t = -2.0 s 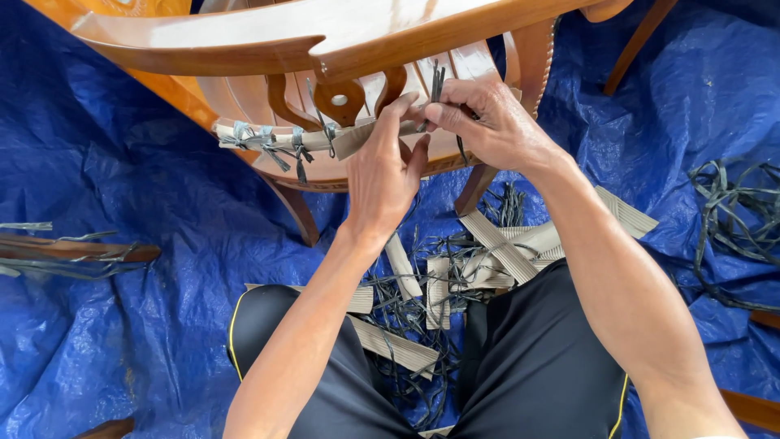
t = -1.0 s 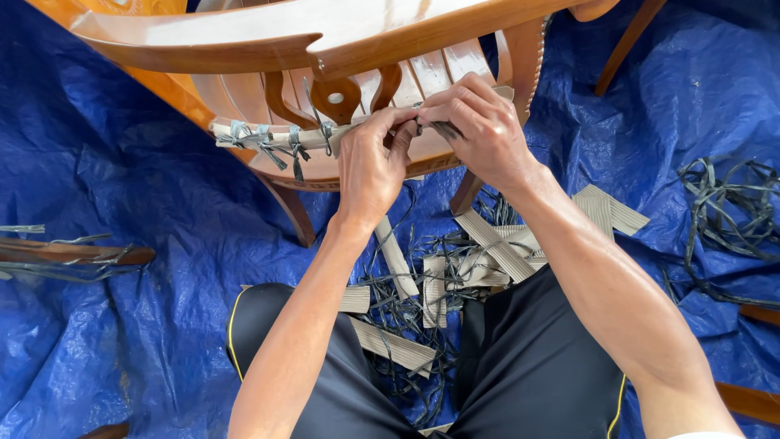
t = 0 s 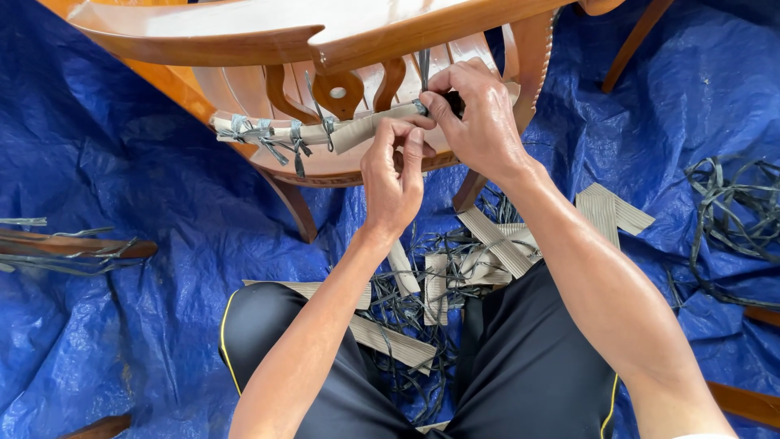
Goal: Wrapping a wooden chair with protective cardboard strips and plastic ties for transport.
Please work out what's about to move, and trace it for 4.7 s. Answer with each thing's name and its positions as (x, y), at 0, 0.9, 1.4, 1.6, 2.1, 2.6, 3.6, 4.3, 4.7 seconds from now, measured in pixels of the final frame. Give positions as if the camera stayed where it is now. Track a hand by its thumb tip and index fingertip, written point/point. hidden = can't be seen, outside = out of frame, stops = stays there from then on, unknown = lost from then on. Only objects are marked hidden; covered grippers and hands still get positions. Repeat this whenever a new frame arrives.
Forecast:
short dark grey plastic tie: (423, 102) (420, 104) (420, 112) (417, 107) (421, 109) (424, 112) (425, 123) (423, 116) (430, 120)
left hand: (420, 129)/(422, 137) (413, 141)/(414, 153) (408, 144)/(410, 153) (407, 134)/(407, 142) (418, 109)/(412, 108) (409, 129)/(415, 113) (418, 120)/(406, 98) (413, 111)/(409, 101) (415, 121)/(417, 110)
right hand: (425, 98)/(433, 94) (426, 99)/(430, 93) (425, 107)/(428, 102) (423, 104)/(428, 98) (421, 118)/(422, 108) (422, 105)/(432, 109) (433, 124)/(437, 112) (435, 120)/(433, 107) (440, 118)/(443, 112)

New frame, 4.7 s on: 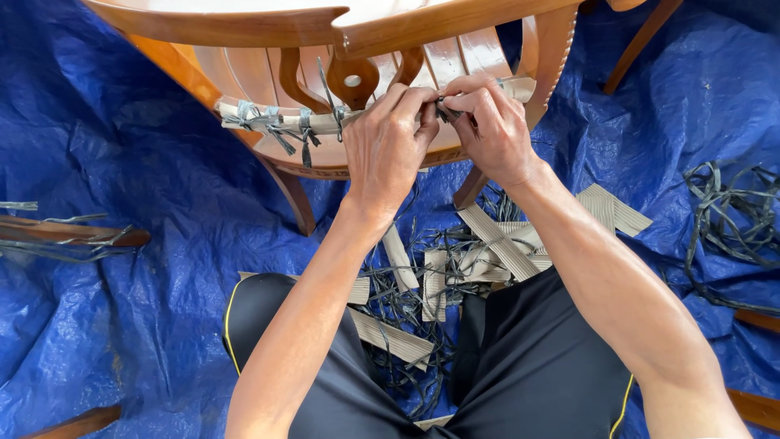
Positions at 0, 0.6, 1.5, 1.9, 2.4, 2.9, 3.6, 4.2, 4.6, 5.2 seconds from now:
long dark grey plastic tie: hidden hidden hidden hidden hidden hidden (440, 226) (424, 152) (407, 139) (378, 140)
left hand: (427, 109)/(429, 98) (422, 117)/(417, 116) (428, 109)/(429, 100) (427, 133)/(424, 118) (385, 265)/(384, 259) (395, 250)/(393, 239) (424, 229)/(425, 229) (409, 129)/(408, 136) (372, 108)/(391, 124) (365, 116)/(373, 126)
right hand: (451, 108)/(455, 101) (453, 83)/(460, 82) (460, 75)/(460, 77) (480, 87)/(485, 72) (456, 190)/(466, 193) (473, 223)/(480, 223) (468, 209)/(473, 203) (440, 164)/(427, 193) (415, 148)/(404, 163) (385, 121)/(382, 135)

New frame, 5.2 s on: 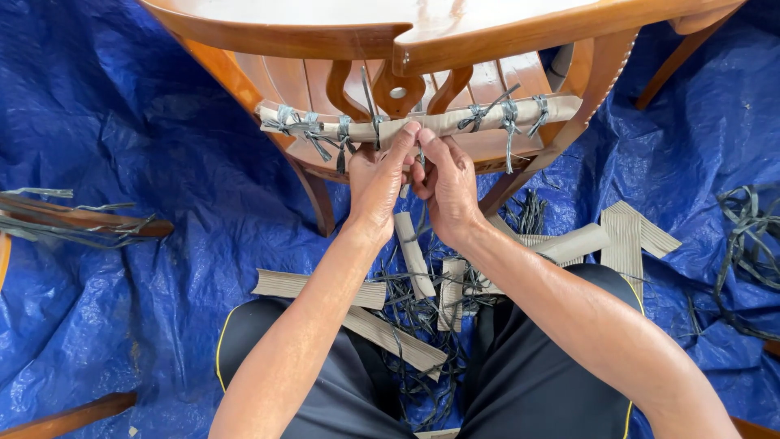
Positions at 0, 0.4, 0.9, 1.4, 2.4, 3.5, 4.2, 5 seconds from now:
long dark grey plastic tie: (420, 154) (427, 146) (433, 99) (427, 119) (423, 112) (425, 125) (418, 140) (417, 134)
left hand: (413, 130)/(417, 139) (417, 165)/(377, 157) (442, 135)/(422, 100) (440, 116)/(431, 97) (436, 131)/(416, 103) (428, 133)/(423, 130) (411, 162)/(407, 162) (407, 184)/(395, 187)
right hand: (430, 135)/(424, 148) (432, 125)/(427, 133) (444, 130)/(433, 144) (442, 132)/(422, 139) (445, 134)/(432, 143) (437, 143)/(429, 156) (428, 156)/(429, 148) (430, 141)/(424, 129)

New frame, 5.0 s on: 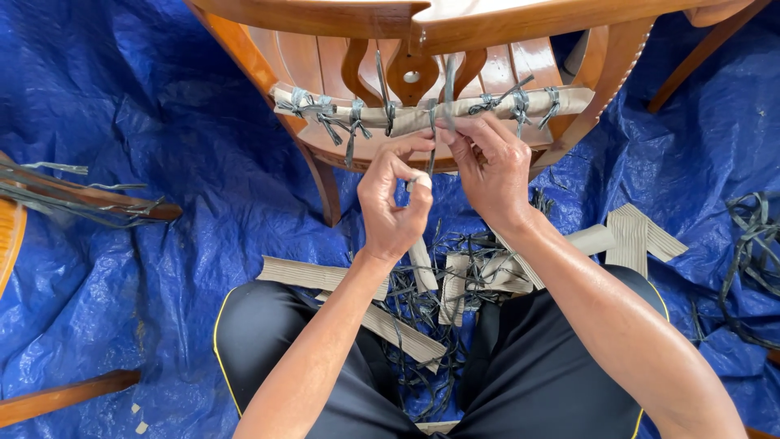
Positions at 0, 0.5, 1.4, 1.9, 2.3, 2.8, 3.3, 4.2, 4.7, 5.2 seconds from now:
long dark grey plastic tie: (435, 126) (435, 140) (418, 136) (434, 134) (441, 131) (446, 137) (439, 122) (442, 114) (440, 116) (440, 124)
left hand: (424, 175)/(411, 178) (426, 181)/(417, 185) (376, 149)/(375, 135) (423, 167)/(409, 165) (444, 138)/(423, 113) (445, 143)/(441, 125) (429, 131)/(431, 116) (419, 153)/(415, 151) (421, 151)/(418, 148) (421, 159)/(421, 153)
right hand: (447, 133)/(442, 121) (453, 137)/(432, 117) (447, 128)/(433, 123) (449, 128)/(441, 121) (458, 126)/(447, 124) (458, 136)/(448, 135) (453, 126)/(451, 121) (475, 89)/(476, 89) (457, 104)/(454, 97) (454, 117)/(449, 105)

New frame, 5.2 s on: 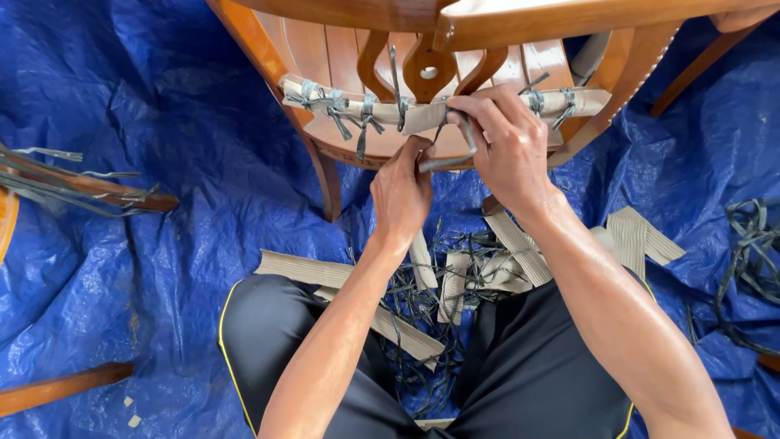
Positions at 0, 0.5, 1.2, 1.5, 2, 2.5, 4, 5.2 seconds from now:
left hand: (425, 155)/(425, 148) (417, 152)/(417, 145) (441, 141)/(435, 140) (446, 109)/(442, 101) (433, 117)/(439, 106) (440, 135)/(441, 121) (417, 104)/(410, 110) (399, 243)/(396, 236)
right hand: (461, 112)/(457, 100) (464, 111)/(458, 103) (454, 113)/(454, 107) (448, 127)/(450, 118) (459, 123)/(457, 119) (459, 134)/(454, 123) (473, 132)/(475, 128) (500, 243)/(511, 225)

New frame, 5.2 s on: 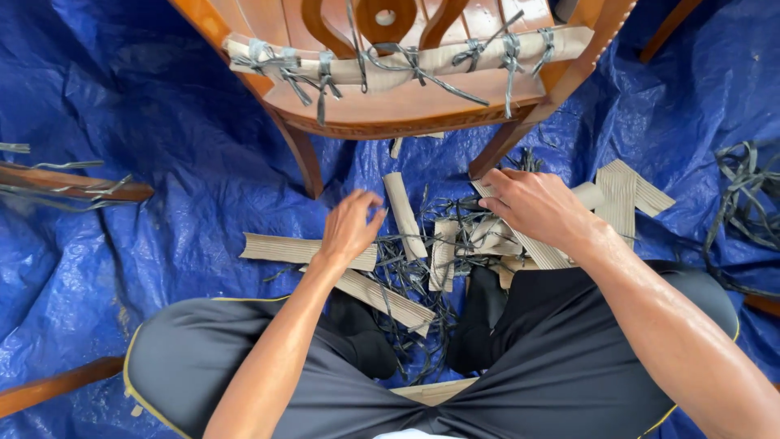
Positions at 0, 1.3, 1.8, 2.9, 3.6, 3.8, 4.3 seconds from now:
long corrugated cardboard strip: (307, 251) (303, 257) (293, 260) (296, 247) (301, 246) (301, 241) (319, 257)
left hand: (380, 211)/(377, 204) (372, 282)/(369, 272) (366, 274)/(359, 261) (351, 264)/(316, 263) (353, 270)/(336, 265) (347, 266)/(331, 261) (353, 272)/(330, 274)
right hand: (482, 201)/(492, 180) (454, 259)/(445, 233) (440, 256)/(444, 252) (398, 286)/(391, 267) (414, 278)/(408, 262) (416, 278)/(411, 265) (431, 259)/(432, 248)

